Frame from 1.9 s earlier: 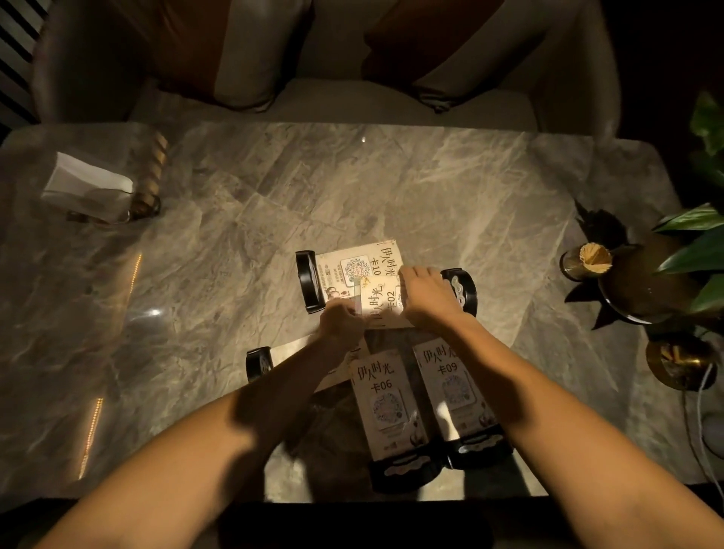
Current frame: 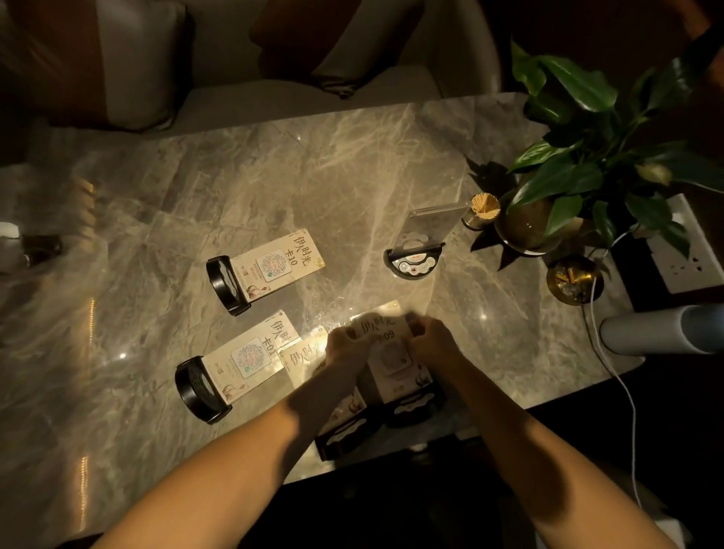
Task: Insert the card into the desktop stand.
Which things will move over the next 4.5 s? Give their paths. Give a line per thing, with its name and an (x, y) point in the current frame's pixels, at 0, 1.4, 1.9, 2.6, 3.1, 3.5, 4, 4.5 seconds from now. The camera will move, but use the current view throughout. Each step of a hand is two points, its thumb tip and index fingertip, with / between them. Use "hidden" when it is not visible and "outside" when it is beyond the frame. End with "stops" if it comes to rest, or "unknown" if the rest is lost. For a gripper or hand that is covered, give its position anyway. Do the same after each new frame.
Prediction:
acrylic stand with card 09: (394, 364) (423, 312) (414, 313) stops
acrylic stand with card 06: (330, 402) (330, 402) (326, 388) (342, 334) (349, 326) stops
acrylic stand with card 01: (235, 367) (235, 367) (235, 367) (235, 367) (235, 367) (254, 361) (257, 357) (237, 336)
left hand: (368, 332)/(369, 337) (383, 310)/(371, 296) (323, 389)/(316, 376) (322, 334)/(320, 328) (333, 325)/(328, 317) (264, 352)/(256, 310) (232, 370)/(235, 346) (211, 342)/(208, 338)
right hand: (403, 333)/(405, 331) (431, 330)/(442, 312) (333, 387)/(353, 352) (366, 333)/(364, 321) (377, 326)/(373, 318) (315, 368)/(339, 349) (246, 382)/(257, 379) (257, 338)/(259, 333)

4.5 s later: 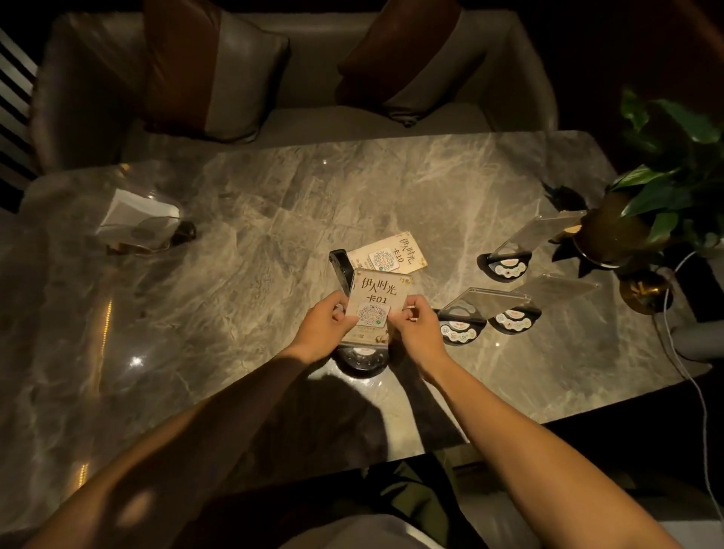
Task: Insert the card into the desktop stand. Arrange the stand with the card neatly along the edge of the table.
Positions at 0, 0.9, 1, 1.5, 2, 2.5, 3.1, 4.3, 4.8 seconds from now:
acrylic stand with card 02: (518, 249) (518, 249) (518, 249) (518, 249) (518, 249) (518, 249) (518, 249) (537, 242) (515, 248)
acrylic stand with card 09: (528, 308) (528, 308) (528, 308) (528, 308) (528, 308) (528, 308) (528, 308) (528, 308) (548, 308)
acrylic stand with card 01: (370, 318) (380, 332) stops
acrylic stand with card 10: (379, 257) (379, 257) (380, 265) (388, 258) (386, 271) (392, 249) (405, 247) (410, 255) (410, 255)
left hand: (353, 320)/(350, 316) (351, 307)/(351, 277) (349, 284)/(349, 253) (401, 270)/(384, 218) (390, 279)/(379, 249) (410, 250)/(382, 226) (401, 236)/(393, 234) (567, 279)/(554, 241) (561, 291)/(559, 282)
right hand: (395, 318)/(399, 314) (432, 303)/(410, 264) (434, 280)/(416, 241) (412, 250)/(416, 215) (409, 259)/(421, 247) (421, 232)/(423, 222) (439, 217)/(432, 213) (588, 235)/(581, 203) (566, 236)/(544, 221)

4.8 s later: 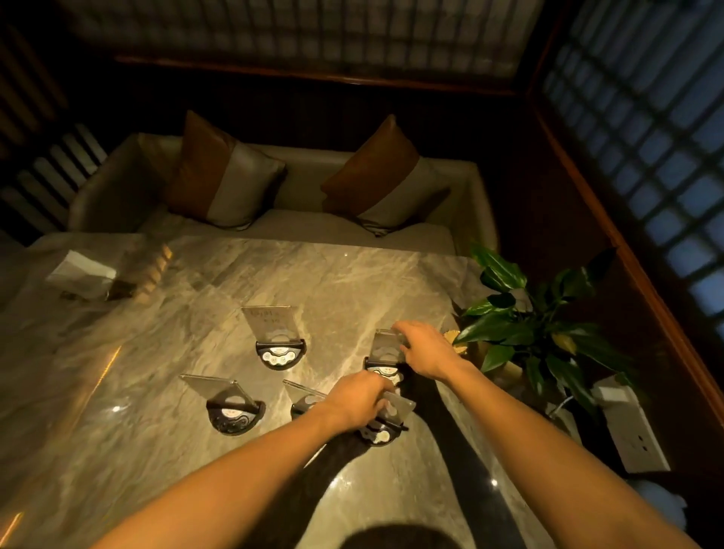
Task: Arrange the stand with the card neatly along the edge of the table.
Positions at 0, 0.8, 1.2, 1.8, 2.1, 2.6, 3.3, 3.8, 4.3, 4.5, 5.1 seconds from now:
acrylic stand with card 02: (387, 354) (462, 249) (503, 250) (506, 258) (504, 257) (504, 256) (510, 251) stops
acrylic stand with card 09: (386, 419) (395, 290) (437, 254) (464, 252) (466, 251) (467, 249) stops
acrylic stand with card 06: (305, 402) (305, 402) (305, 402) (305, 402) (305, 402) (305, 402) (305, 402) (305, 402) (305, 402) (312, 412) (376, 304)
acrylic stand with card 10: (276, 336) (276, 336) (276, 336) (276, 336) (276, 336) (276, 336) (276, 336) (276, 336) (280, 338) (281, 337) (316, 308)
left hand: (383, 401)/(392, 393) (401, 266)/(406, 254) (442, 231)/(444, 223) (467, 232)/(472, 227) (470, 231)/(476, 227) (473, 225)/(476, 224) (461, 222)/(453, 204) (358, 253)/(346, 224) (282, 345)/(279, 302) (275, 336)/(278, 303) (318, 269)/(324, 262)
right hand: (407, 349)/(393, 332) (492, 225)/(480, 209) (531, 224)/(520, 220) (532, 234)/(521, 232) (528, 232)/(519, 229) (529, 234)/(520, 227) (525, 213)/(521, 198) (411, 228)/(418, 195) (295, 380)/(308, 324) (307, 395)/(308, 378) (387, 265)/(382, 265)

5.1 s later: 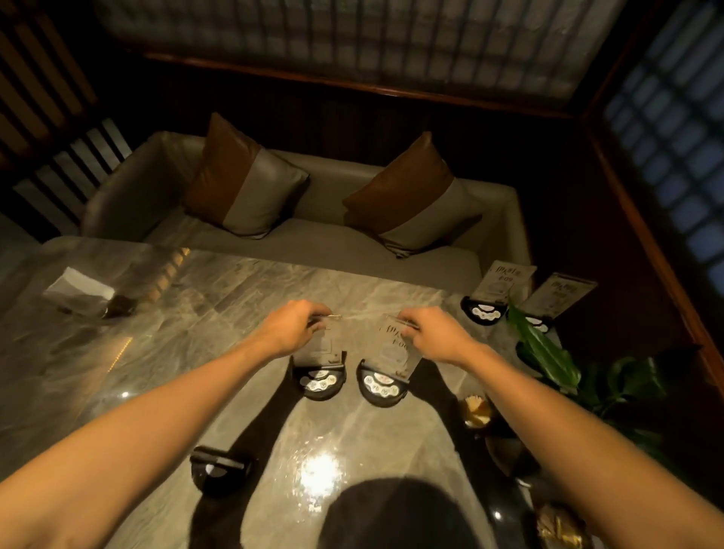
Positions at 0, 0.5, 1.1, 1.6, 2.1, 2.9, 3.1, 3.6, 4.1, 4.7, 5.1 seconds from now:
acrylic stand with card 06: (389, 360) (437, 280) (436, 287) (434, 287) (439, 284) stops
acrylic stand with card 01: (219, 467) (219, 467) (219, 467) (219, 467) (219, 467) (221, 450) (238, 430) (301, 318) (328, 278) stops
acrylic stand with card 10: (320, 358) (383, 286) (397, 277) (392, 272) stops
left hand: (326, 320)/(334, 310) (380, 268)/(387, 260) (399, 255)/(406, 247) (376, 263)/(373, 239) (258, 323)/(248, 290) (175, 446)/(180, 442) (202, 407)/(204, 406) (287, 292)/(289, 291) (314, 254)/(316, 254) (318, 249)/(313, 225) (389, 240)/(375, 197)
right hand: (405, 324)/(400, 323) (456, 262)/(448, 257) (452, 260)/(446, 260) (435, 264)/(433, 238) (285, 349)/(312, 285) (219, 447)/(203, 448) (242, 405)/(226, 401) (321, 292)/(309, 288) (354, 259)/(342, 255) (356, 262)/(351, 235) (416, 254)/(427, 219)

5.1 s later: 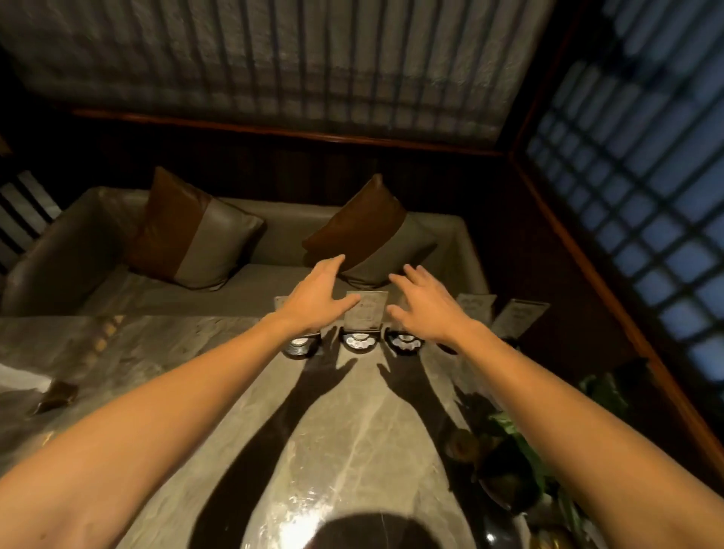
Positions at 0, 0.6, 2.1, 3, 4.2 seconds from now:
left hand: (362, 294)/(343, 252) (482, 303)/(470, 266) (477, 301)/(480, 300) (477, 302)/(481, 300) (370, 300)/(375, 293)
right hand: (389, 303)/(394, 267) (529, 301)/(529, 266) (533, 313)/(524, 305) (534, 316)/(525, 304) (428, 302)/(422, 303)

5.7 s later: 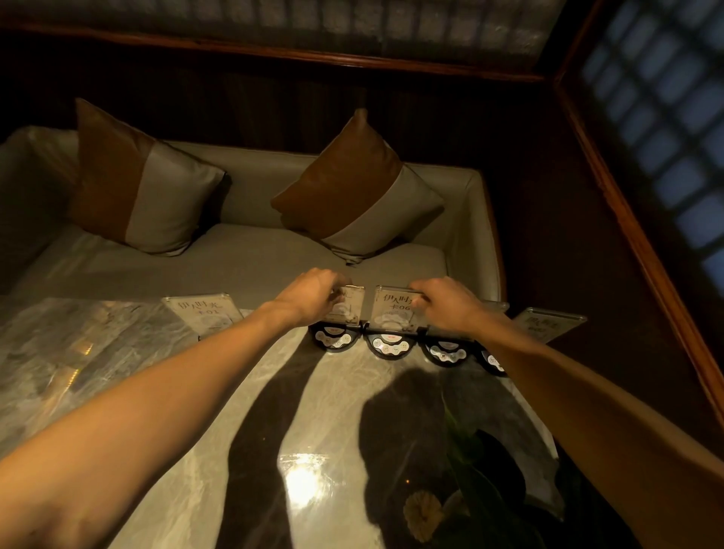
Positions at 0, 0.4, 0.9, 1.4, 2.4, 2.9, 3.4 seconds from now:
acrylic stand with card 01: (207, 316) (207, 316) (207, 316) (207, 316) (262, 310) (269, 307) (269, 306)
acrylic stand with card 10: (340, 317) (338, 316) (303, 323) stops
left hand: (340, 295)/(343, 300) (337, 301)/(346, 283) (264, 305)/(270, 258) (171, 319)/(177, 289) (228, 283)/(240, 276) (237, 281)/(248, 274) (241, 287)/(247, 269)
right hand: (415, 298)/(410, 301) (413, 309)/(407, 298) (337, 289)/(345, 244) (221, 318)/(216, 272) (272, 279)/(273, 282) (284, 279)/(283, 280) (281, 293)/(282, 287)

